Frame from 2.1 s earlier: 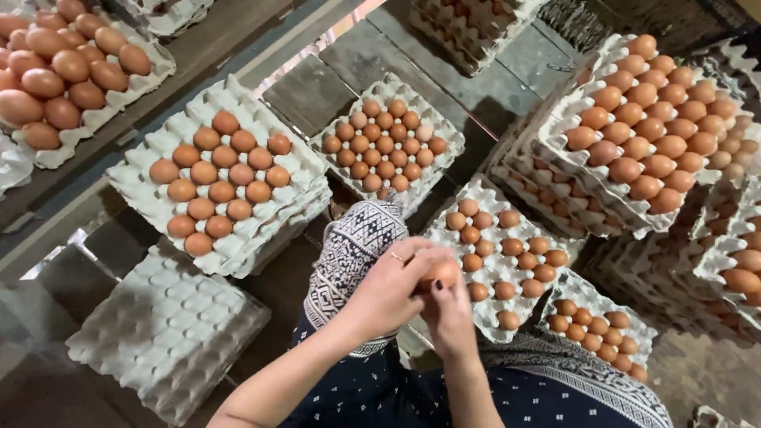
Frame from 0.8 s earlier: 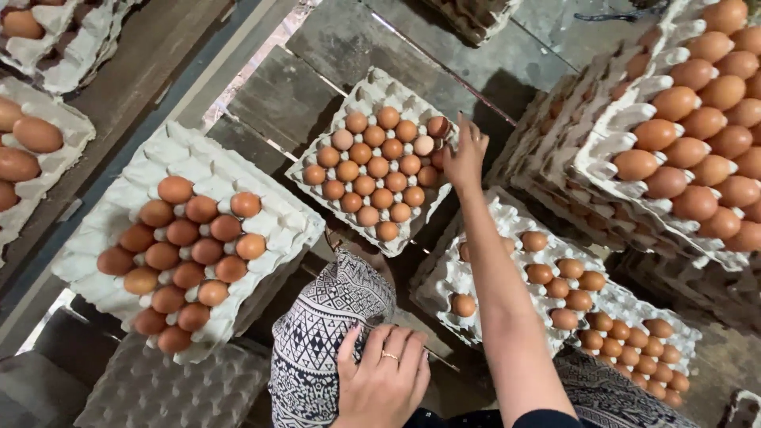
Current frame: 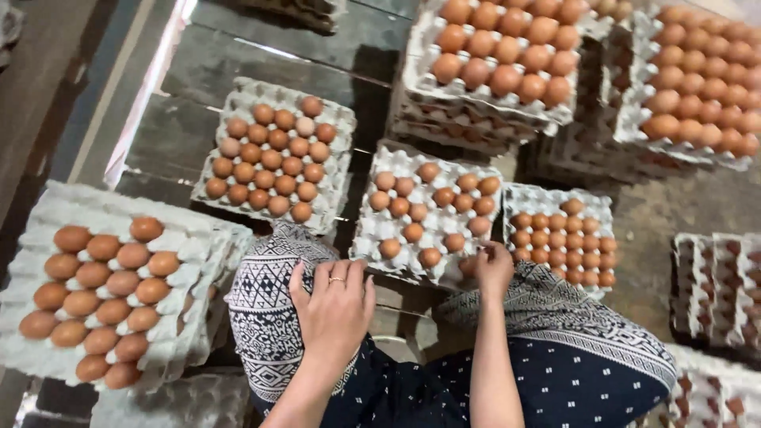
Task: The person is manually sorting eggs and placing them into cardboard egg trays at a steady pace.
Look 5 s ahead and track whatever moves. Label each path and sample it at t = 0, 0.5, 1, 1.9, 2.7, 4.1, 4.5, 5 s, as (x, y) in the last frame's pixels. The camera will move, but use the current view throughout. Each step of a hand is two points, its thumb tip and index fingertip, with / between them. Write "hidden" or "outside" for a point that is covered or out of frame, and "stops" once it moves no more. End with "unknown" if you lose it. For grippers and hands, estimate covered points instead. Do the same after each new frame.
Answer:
light brown egg: (470, 266) (472, 266) (479, 257) (405, 260) (390, 264) (337, 279) (283, 291) (281, 274)
brown egg: (453, 243) (453, 243) (453, 243) (460, 241) (458, 237) (400, 233) (349, 178) (298, 99)
brown egg: (429, 257) (429, 257) (429, 257) (429, 257) (429, 257) (406, 259) hidden hidden
left hand: (367, 276)/(359, 267) (404, 281)/(399, 268) (431, 293)/(434, 271) (390, 266)/(390, 249) (372, 267)/(377, 246) (314, 264)/(355, 259) (269, 280)/(303, 271) (278, 278)/(314, 276)
right hand: (485, 255)/(482, 243) (463, 267)/(475, 257) (477, 268)/(483, 247) (448, 258)/(465, 248) (464, 239)/(466, 233) (416, 221)/(387, 222) (352, 184)/(357, 169) (297, 104)/(299, 95)

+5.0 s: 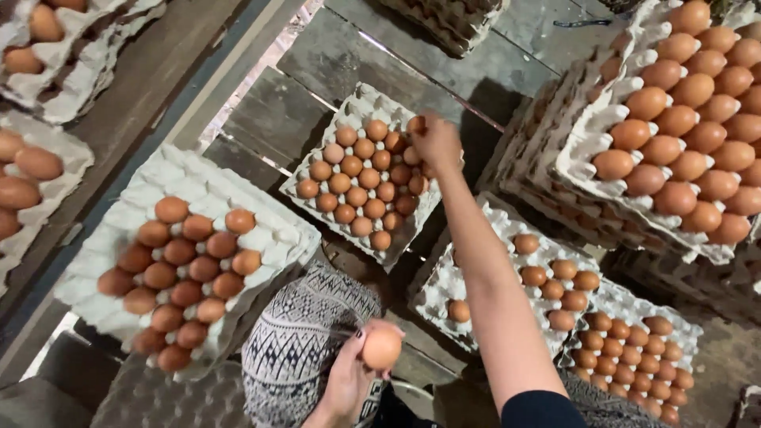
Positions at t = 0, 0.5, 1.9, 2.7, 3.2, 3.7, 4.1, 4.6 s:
light brown egg: (382, 347) (388, 343) (217, 364) (117, 323) (129, 311) (121, 317) stops
brown egg: (459, 310) (459, 310) hidden (447, 284) (397, 256) (394, 163) (386, 109) (385, 109)
left hand: (361, 330)/(396, 337) (373, 328)/(398, 331) (211, 394)/(193, 338) (124, 335)/(107, 313) (127, 314)/(120, 307) (292, 334)/(269, 306) (289, 322)/(282, 296) (293, 312)/(291, 288)
right hand: (415, 130)/(419, 120) (437, 109)/(430, 112) (450, 304)/(460, 288) (462, 288)/(456, 278) (401, 269)/(408, 241) (395, 166)/(401, 148) (390, 112)/(387, 97) (432, 178)/(426, 184)

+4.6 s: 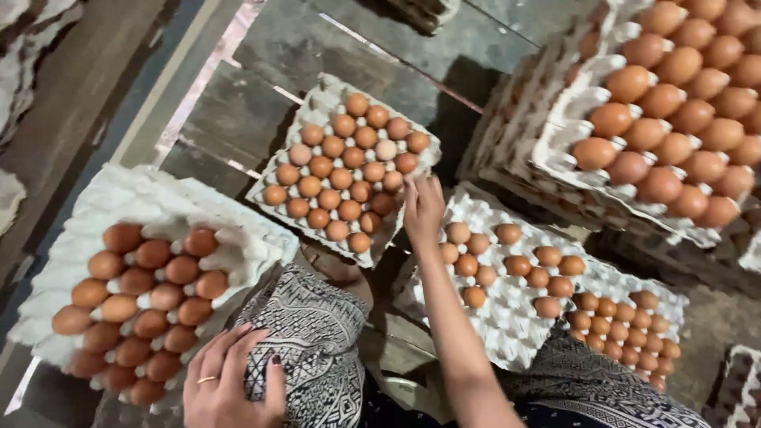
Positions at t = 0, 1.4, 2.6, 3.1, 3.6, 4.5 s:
brown egg: (537, 277) (403, 341) (63, 341) (53, 352) stops
brown egg: (548, 307) (548, 307) (545, 305) (550, 305) (483, 257) (334, 94)
left hand: (266, 357)/(261, 332) outside/(412, 427) (69, 344)/(47, 342) (125, 328)/(140, 337) (246, 207)/(245, 200) (180, 282)/(183, 277)
right hand: (412, 183)/(406, 188) (424, 384)/(410, 344) (538, 297)/(556, 289) (548, 309)/(553, 296) (492, 262)/(492, 242) (334, 105)/(337, 96)

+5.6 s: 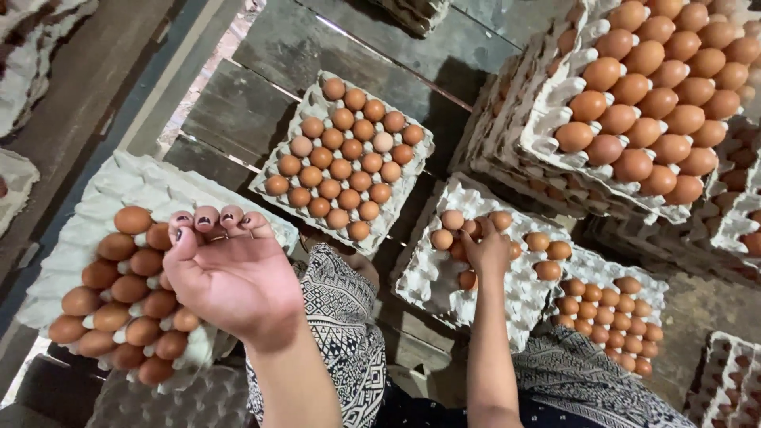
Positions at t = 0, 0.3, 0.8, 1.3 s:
brown egg: (471, 228) (419, 188) (319, 107) (315, 111)
left hand: (186, 234)/(188, 231) (169, 241)/(166, 240) (138, 248)/(133, 252) (137, 260)/(133, 256)
right hand: (465, 231)/(474, 223) (413, 192)/(425, 182) (325, 109)/(317, 105) (318, 155)/(319, 134)

